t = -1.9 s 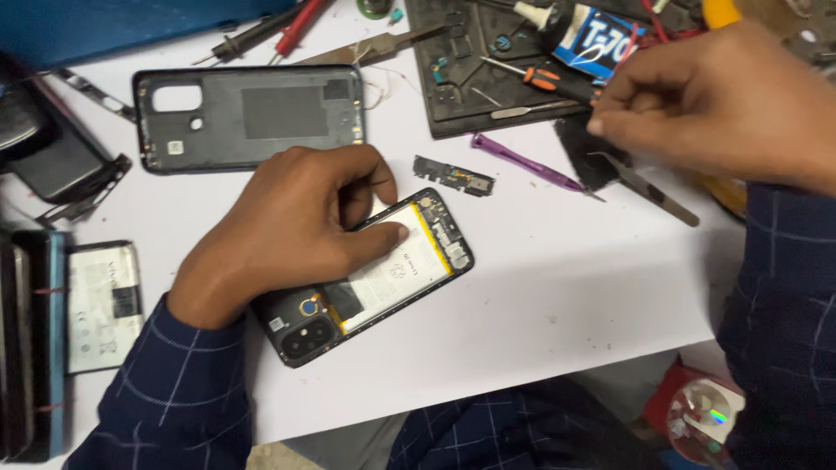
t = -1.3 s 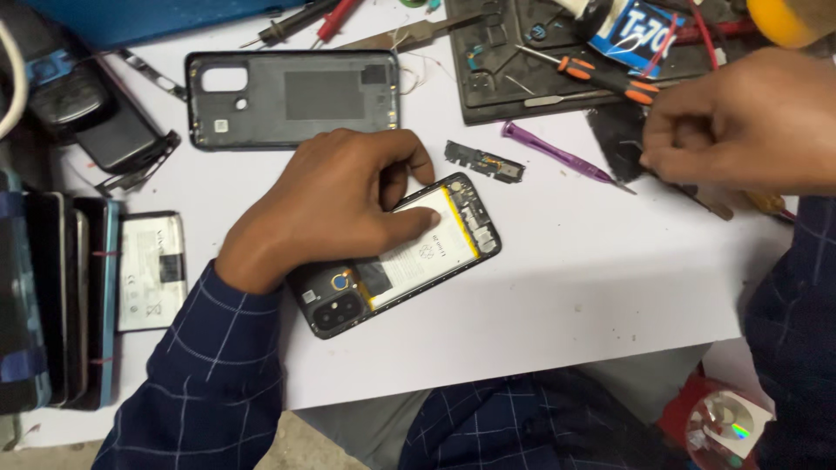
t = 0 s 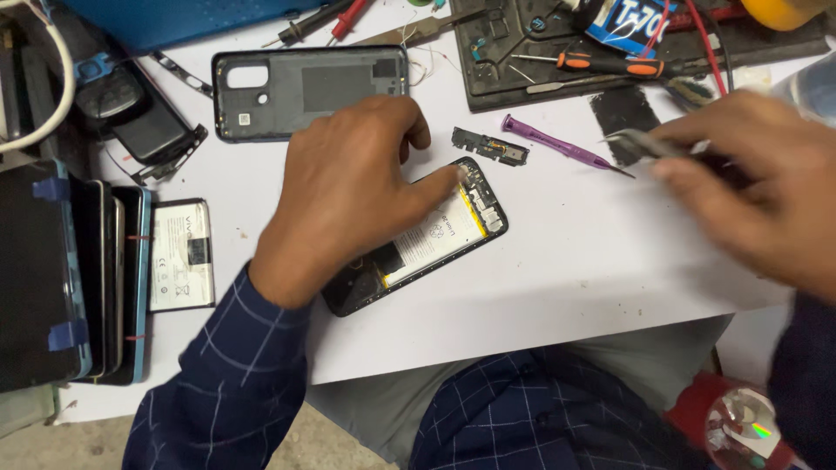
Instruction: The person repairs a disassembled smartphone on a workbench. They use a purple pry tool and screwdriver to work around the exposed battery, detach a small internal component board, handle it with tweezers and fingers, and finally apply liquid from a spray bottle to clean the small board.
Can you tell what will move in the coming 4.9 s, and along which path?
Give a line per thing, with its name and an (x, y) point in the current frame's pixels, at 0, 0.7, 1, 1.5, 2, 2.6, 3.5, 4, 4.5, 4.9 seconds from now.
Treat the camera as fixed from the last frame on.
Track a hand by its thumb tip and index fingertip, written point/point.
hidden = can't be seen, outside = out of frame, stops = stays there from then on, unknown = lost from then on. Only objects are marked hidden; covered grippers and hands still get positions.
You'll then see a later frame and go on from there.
opened smartphone with exposed battery: (408, 239) (410, 246) (455, 199) (532, 217) (441, 296) (475, 279) (532, 255) (533, 256) (532, 256) (524, 259)
curved metal tweezers: (666, 151) (608, 176) (619, 150) (616, 187) (625, 204) (619, 210) (607, 238) (607, 237) (605, 233) (613, 225)
small black circuit board: (479, 189) (470, 189) (483, 100) (526, 127) (503, 242) (518, 199) (531, 171) (532, 173) (535, 178) (531, 181)
left hand: (452, 179)/(413, 147) (455, 250)/(406, 198) (453, 160)/(431, 154) (512, 188)/(516, 141) (457, 285)/(488, 250) (487, 248)/(517, 185) (524, 230)/(543, 154) (523, 234)/(542, 158) (522, 237)/(546, 163) (518, 237)/(539, 168)
right hand: (676, 175)/(674, 146) (584, 176)/(581, 152) (623, 161)/(609, 134) (624, 208)/(623, 197) (634, 218)/(629, 217) (628, 221)/(623, 222) (619, 253)/(632, 241) (619, 251)/(628, 240) (612, 252)/(633, 242) (632, 243)/(624, 235)

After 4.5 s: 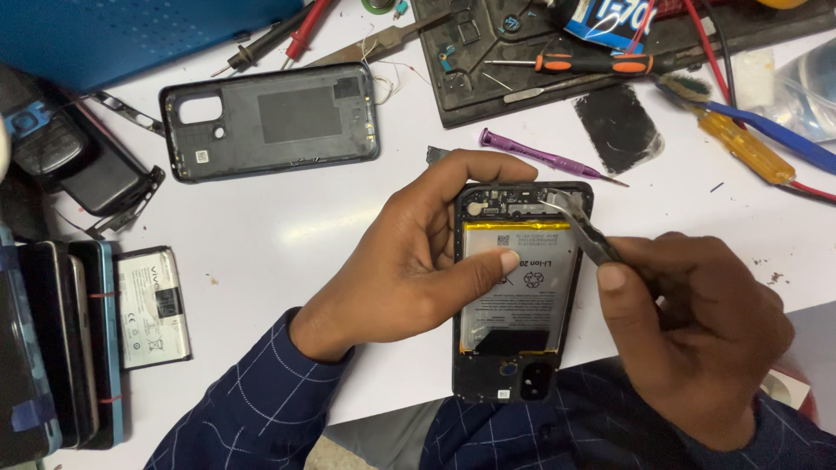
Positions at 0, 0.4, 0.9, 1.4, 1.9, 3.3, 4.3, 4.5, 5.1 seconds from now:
opened smartphone with exposed battery: (519, 291) (510, 294) (510, 301) (509, 301) (494, 302) (491, 309) stops
curved metal tweezers: (600, 247) (609, 236) (604, 232) (603, 231) (629, 238) (585, 259) (571, 274) (571, 278) (613, 263)
small black circuit board: (519, 198) (514, 201) (514, 199) (512, 198) (517, 205) (523, 221) (524, 217) stops
left hand: (509, 262)/(530, 178) (505, 260)/(523, 184) (504, 260)/(520, 179) (506, 259)/(523, 182) (504, 258)/(526, 178) (502, 268)/(528, 205) (507, 265)/(531, 202) stops
right hand: (609, 264)/(631, 250) (631, 252)/(621, 243) (633, 236)/(615, 246) (635, 238)/(618, 244) (647, 243)/(645, 230) (604, 263)/(598, 255) (589, 282)/(593, 270) (591, 286)/(592, 271) (605, 274)/(639, 248)

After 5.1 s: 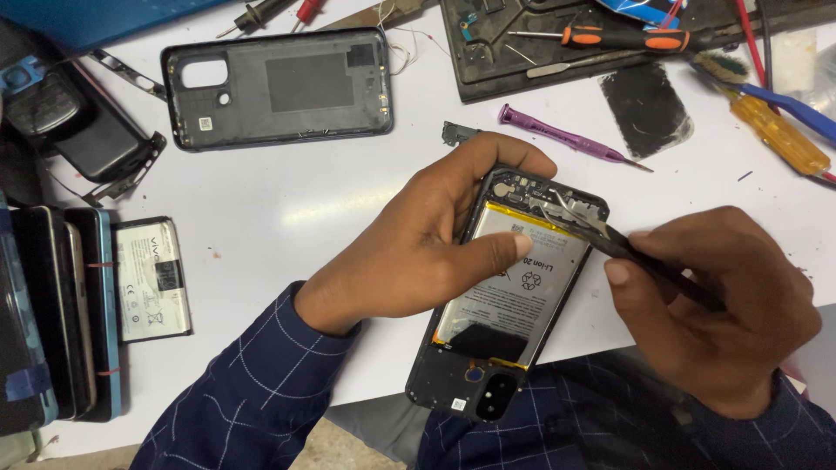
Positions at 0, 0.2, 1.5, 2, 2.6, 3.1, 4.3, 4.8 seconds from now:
opened smartphone with exposed battery: (507, 294) (508, 296) (494, 284) (459, 259) (442, 239) (403, 226) (374, 225) (374, 225)
curved metal tweezers: (630, 252) (627, 250) (640, 224) (621, 202) (600, 211) stops
small black circuit board: (541, 193) (541, 193) (533, 184) (509, 167) (492, 149) (450, 144) (432, 146) (433, 145)
left hand: (519, 246)/(546, 179) (523, 246)/(549, 178) (521, 233)/(549, 161) (494, 213)/(483, 152) (453, 171)/(444, 137) (413, 148)/(410, 127) (405, 124)/(407, 108) (411, 118)/(408, 107)
right hand: (619, 263)/(658, 238) (613, 259)/(656, 235) (631, 228)/(665, 219) (611, 202)/(627, 193) (500, 300)/(494, 251) (439, 326)/(429, 259) (478, 292)/(474, 224) (482, 286)/(479, 217)

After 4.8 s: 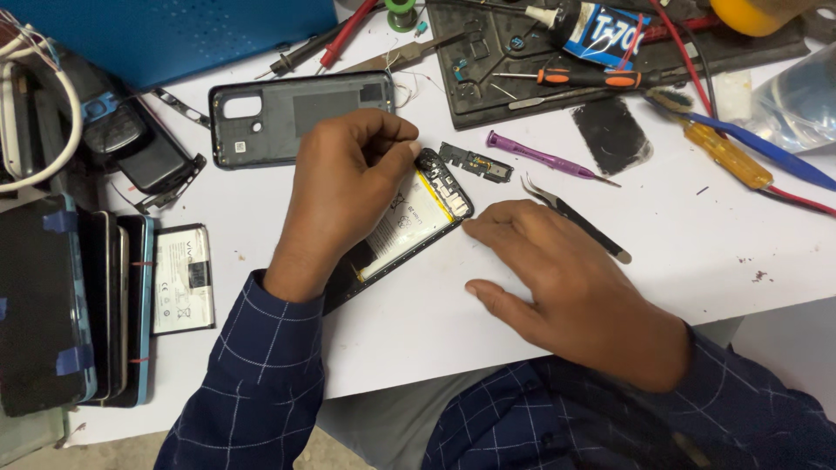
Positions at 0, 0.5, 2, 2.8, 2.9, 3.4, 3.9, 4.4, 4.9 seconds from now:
curved metal tweezers: (577, 221) (575, 217) (572, 191) (558, 204) (559, 204) (564, 169) (504, 167) (503, 171) (495, 181)
small black circuit board: (431, 166) (435, 167) (444, 176) stops
left hand: (413, 145)/(411, 136) (427, 143)/(425, 129) (401, 149)/(411, 110) (458, 156)/(427, 172) (441, 140)/(422, 161) (464, 210)/(431, 158) (460, 192)/(424, 144) (458, 194)/(429, 161) (457, 195)/(432, 169)
right hand: (476, 290)/(471, 228) (556, 237)/(567, 196) (583, 189)/(578, 182) (572, 203)/(560, 193) (575, 203)/(561, 191) (566, 186)/(568, 166) (510, 177)/(509, 153) (506, 183)/(505, 160) (498, 191)/(497, 182)

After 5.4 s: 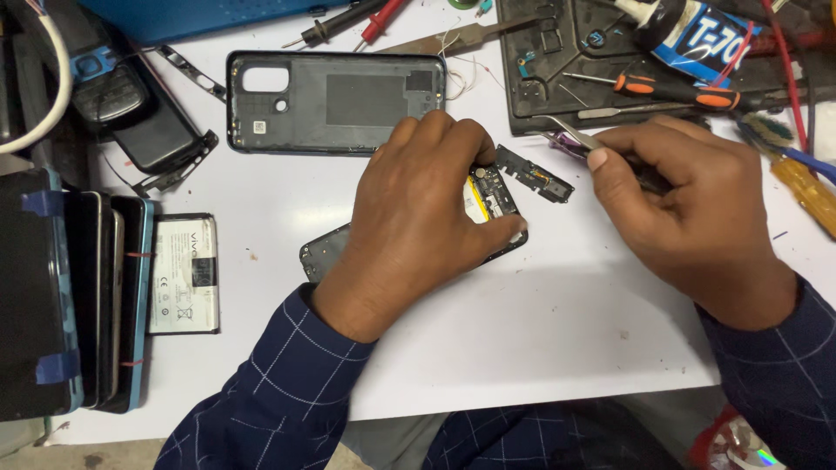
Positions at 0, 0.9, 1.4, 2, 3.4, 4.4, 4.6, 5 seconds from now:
curved metal tweezers: (597, 149) (593, 149) (554, 243) (548, 255) (566, 238) (562, 161) stops
small black circuit board: (495, 188) (487, 148) (461, 106) (546, 183) (465, 78) (466, 83) stops
left hand: (510, 225)/(481, 164) (474, 131)/(463, 154) (427, 83)/(436, 123) (518, 160)/(528, 143) (471, 121)/(467, 105) (473, 123)/(468, 111) stops
right hand: (600, 159)/(603, 148) (594, 163)/(595, 150) (557, 263)/(550, 238) (573, 215)/(567, 184) (574, 260)/(569, 233) (578, 171)/(579, 149) (574, 175)/(577, 150) (570, 172)/(572, 150)

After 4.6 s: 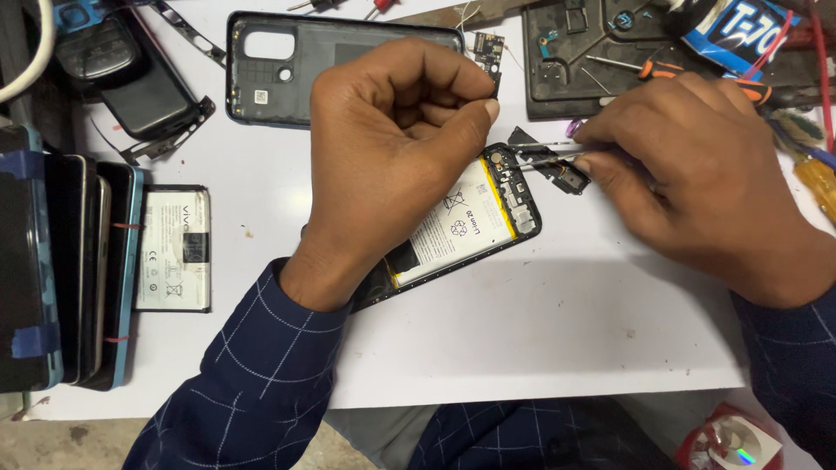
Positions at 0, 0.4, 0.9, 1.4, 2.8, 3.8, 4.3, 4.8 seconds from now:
curved metal tweezers: (575, 153) (575, 150) (576, 150) (568, 266) stops
small black circuit board: (487, 59) (488, 60) (490, 60) (498, 72) (582, 181) (572, 189) (567, 195) (565, 201)
left hand: (486, 106)/(484, 93) (489, 105)/(485, 92) (488, 107)/(487, 93) (496, 122)/(494, 107) (568, 226)/(584, 146) (550, 195)/(555, 147) (548, 195)/(556, 163) (551, 202)/(562, 169)
right hand: (588, 167)/(593, 140) (583, 163)/(587, 140) (584, 164)/(585, 139) (575, 287)/(563, 262) (594, 219)/(620, 147) (576, 240)/(598, 149) (571, 246)/(588, 157) (569, 251)/(581, 164)

